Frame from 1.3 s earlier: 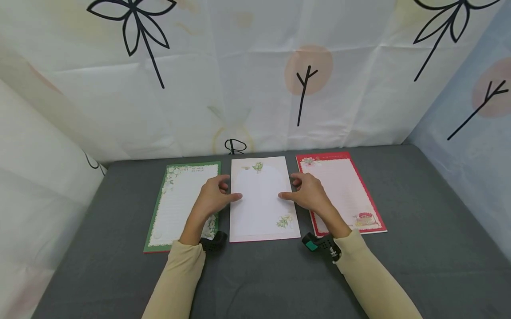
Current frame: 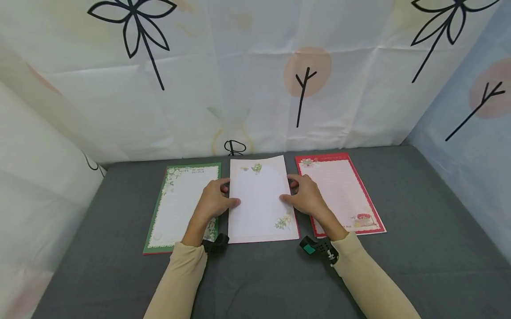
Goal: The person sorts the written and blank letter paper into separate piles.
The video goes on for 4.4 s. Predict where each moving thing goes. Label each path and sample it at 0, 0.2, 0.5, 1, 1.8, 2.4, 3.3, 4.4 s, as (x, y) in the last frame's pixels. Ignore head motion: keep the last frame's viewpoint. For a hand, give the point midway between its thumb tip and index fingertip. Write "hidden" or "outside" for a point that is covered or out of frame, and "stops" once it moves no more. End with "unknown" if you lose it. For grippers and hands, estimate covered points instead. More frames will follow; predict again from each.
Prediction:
white letter paper with green leaf motifs: (261, 198) (260, 198) (260, 198) (272, 187) (311, 175) (331, 183) (336, 194) (336, 194)
left hand: (232, 189) (232, 187) (231, 184) (240, 175) (277, 165) (298, 172) (303, 181) (303, 181)
right hand: (284, 186) (284, 184) (285, 182) (300, 170) (340, 157) (360, 163) (365, 175) (363, 177)

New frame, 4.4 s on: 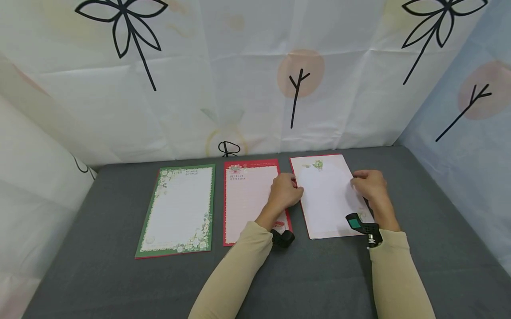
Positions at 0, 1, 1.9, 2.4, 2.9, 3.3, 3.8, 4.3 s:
red-bordered letter paper with writing: (255, 200) (255, 200) (255, 200) (256, 200) (255, 199) (254, 197) (240, 187) (201, 188)
left hand: (298, 182) (255, 177) (226, 185) (226, 192) (226, 189) (224, 185) (203, 175) (164, 177)
right hand: (356, 177) (319, 170) (283, 187) (279, 192) (280, 190) (280, 185) (269, 175) (232, 176)

